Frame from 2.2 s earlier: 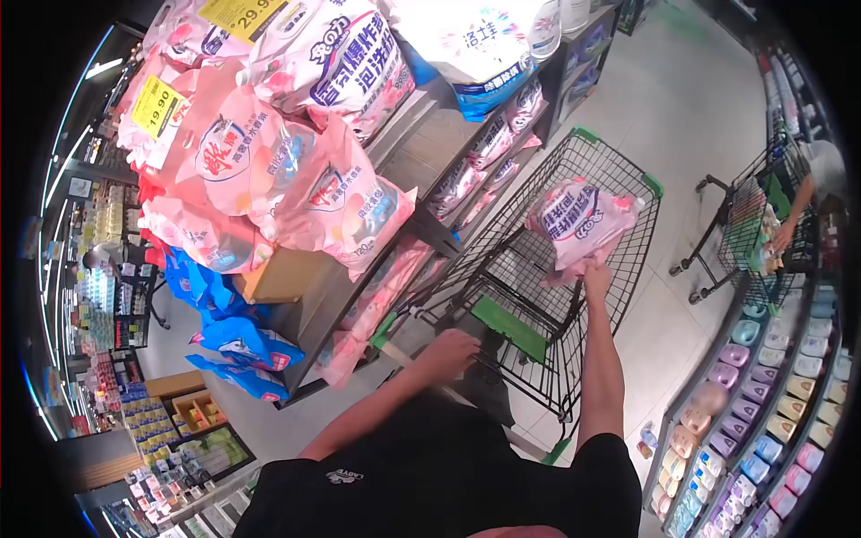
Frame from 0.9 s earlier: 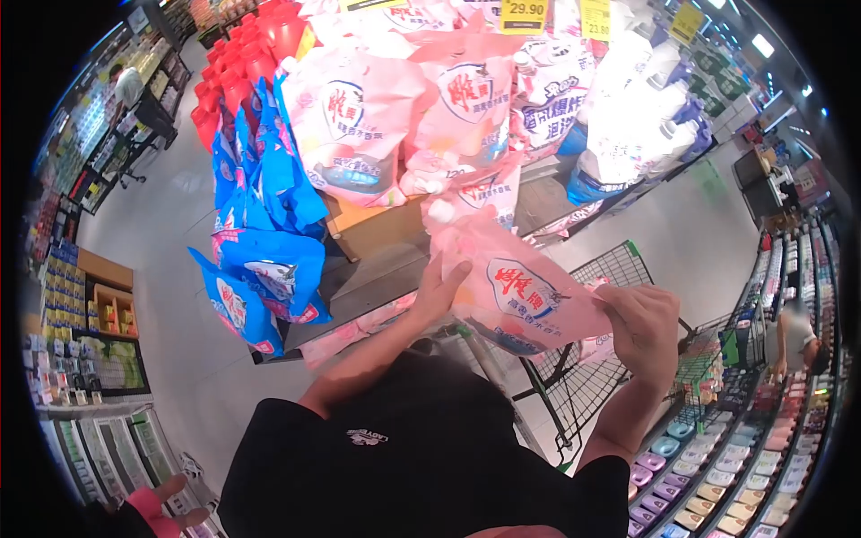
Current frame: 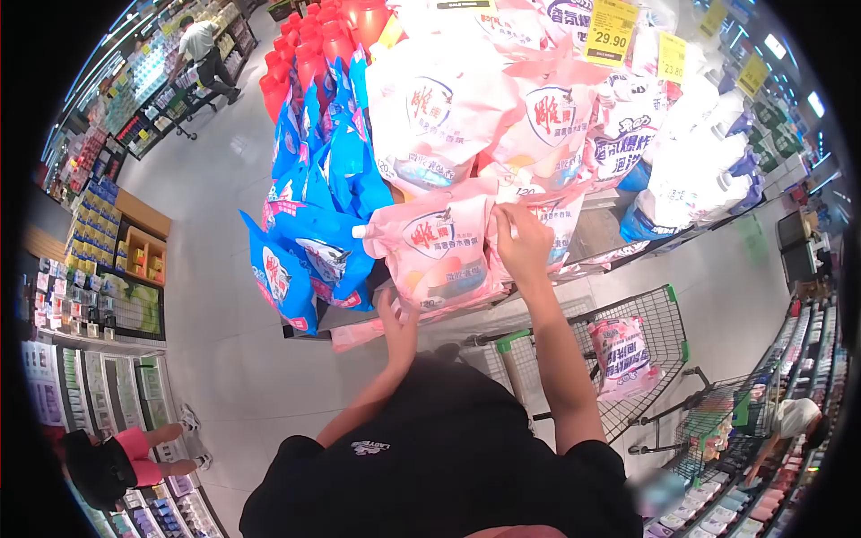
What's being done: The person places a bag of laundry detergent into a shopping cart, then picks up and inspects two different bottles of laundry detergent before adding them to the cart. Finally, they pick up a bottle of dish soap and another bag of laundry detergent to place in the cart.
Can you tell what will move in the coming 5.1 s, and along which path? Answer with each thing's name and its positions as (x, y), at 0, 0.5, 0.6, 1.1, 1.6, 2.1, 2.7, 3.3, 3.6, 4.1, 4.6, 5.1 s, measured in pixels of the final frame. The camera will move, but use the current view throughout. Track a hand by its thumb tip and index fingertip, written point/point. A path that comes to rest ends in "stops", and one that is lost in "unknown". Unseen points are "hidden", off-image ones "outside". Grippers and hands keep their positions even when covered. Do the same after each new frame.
pink detergent pouch with red logo: (435, 253) (434, 249) (433, 246) (456, 241) stops
pale pink detergent pouch with purple lettering: (622, 356) (622, 356) (622, 356) (622, 356) (622, 356) (622, 356) (622, 356) (622, 356) (622, 356) (699, 320) (701, 312) (729, 316)
black wire shopping cart with green trim: (592, 370) (592, 370) (592, 370) (592, 370) (611, 365) (644, 356) (678, 337) (708, 311) (720, 309) (730, 302) (736, 298) (742, 291)
left hand: (413, 306)/(385, 291) (435, 306)/(438, 302) (431, 306)/(435, 299) (474, 329)/(470, 337) (540, 370)/(557, 351) (578, 354)/(584, 336) (653, 317)/(645, 309) (678, 311)/(673, 300) (688, 305)/(686, 294) (705, 306)/(701, 297) (710, 301)/(705, 296) (713, 300)/(707, 295)
right hand: (498, 212)/(496, 210) (466, 300)/(476, 296) (462, 298)/(473, 295) (511, 311)/(513, 307) (563, 453)/(575, 456) (593, 431)/(605, 432) (656, 388)/(664, 389) (685, 374)/(695, 370) (703, 367)/(707, 365) (710, 340)/(710, 343) (713, 323)/(712, 327) (746, 307)/(744, 318)

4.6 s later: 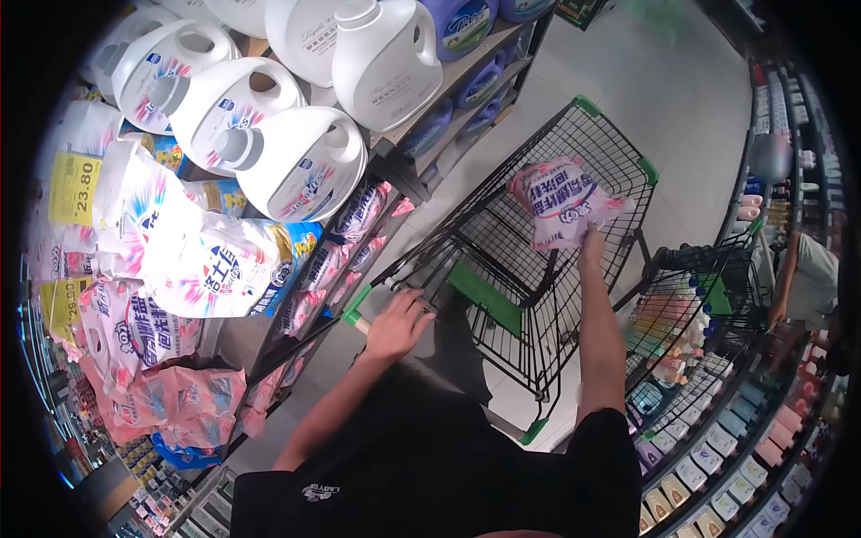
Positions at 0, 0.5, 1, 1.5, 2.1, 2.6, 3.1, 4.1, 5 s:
pale pink detergent pouch with purple lettering: (565, 200) (575, 247) (407, 386) (211, 391) (202, 363) (219, 328) (201, 345) (191, 354) (191, 354)
black wire shopping cart with green trim: (525, 256) (473, 299) (253, 484) (253, 484) (253, 484) (253, 484) (294, 405) (525, 304) (603, 179)
left hand: (431, 317)/(424, 305) (432, 316)/(426, 302) (336, 372)/(320, 309) (177, 446)/(166, 432) (180, 411)/(181, 401) (266, 357)/(269, 344) (252, 348)/(253, 327) (423, 292)/(428, 261) (486, 187)/(486, 157)
right hand: (584, 222)/(584, 229) (606, 219)/(613, 240) (445, 401)/(506, 451) (145, 462)/(140, 471) (143, 396)/(138, 377) (212, 342)/(200, 345) (378, 346)/(366, 336) (504, 350)/(515, 340) (577, 231)/(578, 231)

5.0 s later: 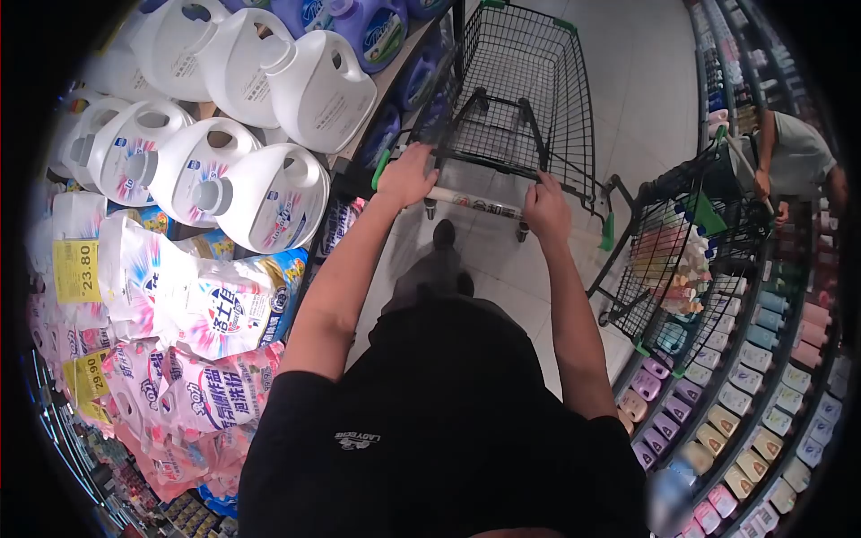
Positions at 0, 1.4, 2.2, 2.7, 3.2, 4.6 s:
black wire shopping cart with green trim: (509, 121) (499, 9) outside outside (503, 4) outside
left hand: (436, 171)/(429, 146) (461, 73)/(454, 56) (483, 52)/(472, 38) (480, 56)/(470, 40) (480, 72)/(470, 56) (296, 40)/(260, 59)
right hand: (532, 185)/(534, 185) (546, 92)/(547, 95) (560, 63)/(562, 67) (560, 67)/(561, 72) (562, 88)/(564, 88) (402, 52)/(389, 49)

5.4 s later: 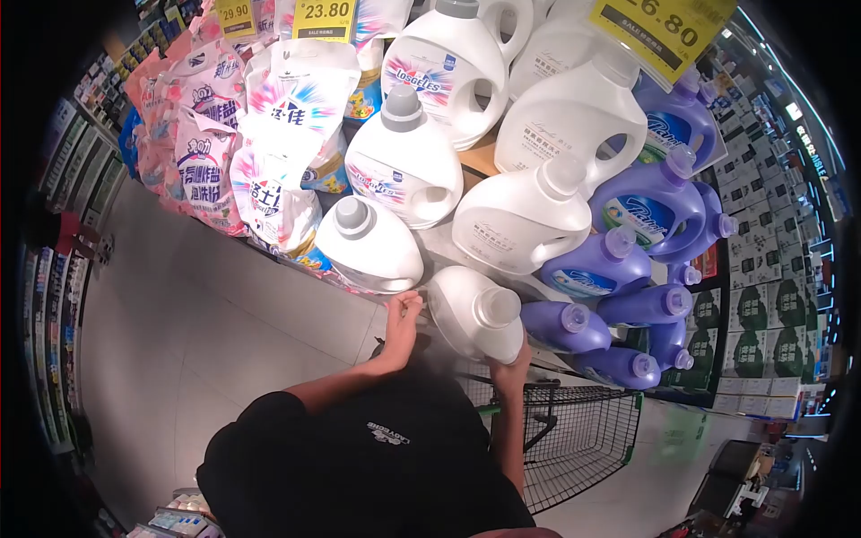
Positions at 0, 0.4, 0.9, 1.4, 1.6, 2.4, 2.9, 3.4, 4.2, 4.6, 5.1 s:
black wire shopping cart with green trim: (558, 433) (558, 433) (558, 433) (558, 433) (558, 433) (608, 453) (602, 454) (601, 457) (608, 481) (620, 492) (653, 477)
white detergent bottle with clear cap: (475, 313) (471, 324) (565, 373) (590, 436) (599, 467) (628, 493) (593, 430) (575, 426) (610, 469) stops
left hand: (420, 301)/(416, 294) (425, 303)/(449, 327) (424, 291)/(464, 314) (543, 352)/(554, 377) (561, 384)/(566, 410) (505, 451)/(519, 438) (498, 451)/(510, 445) (503, 446)/(508, 443) (520, 447)/(519, 439) (542, 456)/(545, 447) (577, 451)/(580, 443)
right hand: (485, 344)/(505, 316) (476, 353)/(495, 331) (574, 432)/(590, 411) (593, 475)/(601, 467) (581, 507)/(592, 500) (592, 495)/(602, 499) (570, 419)/(581, 423) (525, 415)/(527, 414) (505, 514)/(510, 511) (539, 516)/(539, 512) (581, 506)/(587, 502)

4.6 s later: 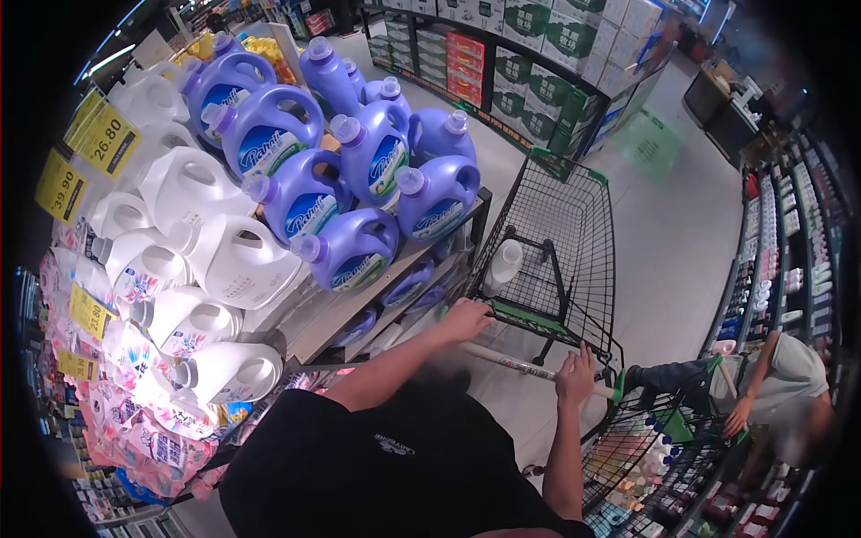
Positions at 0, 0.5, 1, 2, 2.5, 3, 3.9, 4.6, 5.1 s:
black wire shopping cart with green trim: (548, 262) (563, 210) (570, 151) (559, 86) (541, 73) (509, 58) (433, 48) (420, 38) (422, 36)
left hand: (492, 322)/(490, 312) (516, 280)/(513, 272) (539, 235)/(533, 226) (543, 171)/(534, 163) (530, 152)/(519, 146) (511, 126)/(504, 130) (450, 94)/(439, 99) (430, 86)/(421, 90) (433, 84)/(423, 87)
right hand: (572, 356)/(572, 352) (597, 299)/(601, 289) (613, 246)/(611, 235) (601, 158)/(595, 148) (578, 127)/(571, 120) (548, 106)/(540, 101) (486, 83)/(478, 76) (463, 70)/(459, 65) (464, 69)/(457, 65)

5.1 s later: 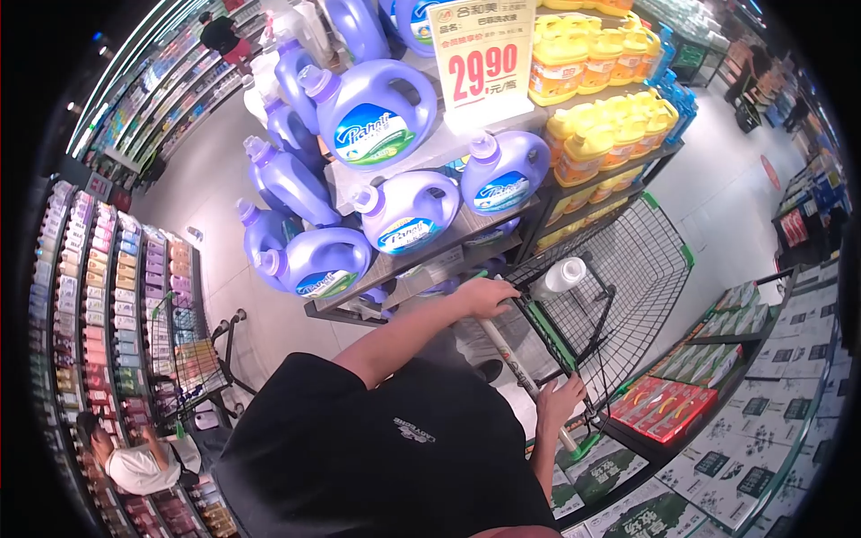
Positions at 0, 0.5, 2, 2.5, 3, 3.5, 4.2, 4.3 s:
black wire shopping cart with green trim: (592, 303) (581, 286) (605, 215) stops
purple detergent bottle: (410, 213) (410, 213) (407, 230) (506, 246) (560, 280) (503, 292) (596, 294) (602, 296)
left hand: (508, 311)/(516, 296) (505, 313)/(515, 301) (412, 250)/(431, 245) (451, 228)/(479, 232) (507, 234)/(531, 250) (519, 249)/(542, 269) (528, 318)/(539, 300) (514, 327)/(534, 310)
right hand: (556, 381)/(574, 373) (541, 367)/(558, 361) (421, 250)/(427, 209) (554, 267)/(556, 252) (598, 317)/(610, 305) (497, 365)/(518, 309) (590, 332)/(627, 313) (600, 329)/(633, 311)

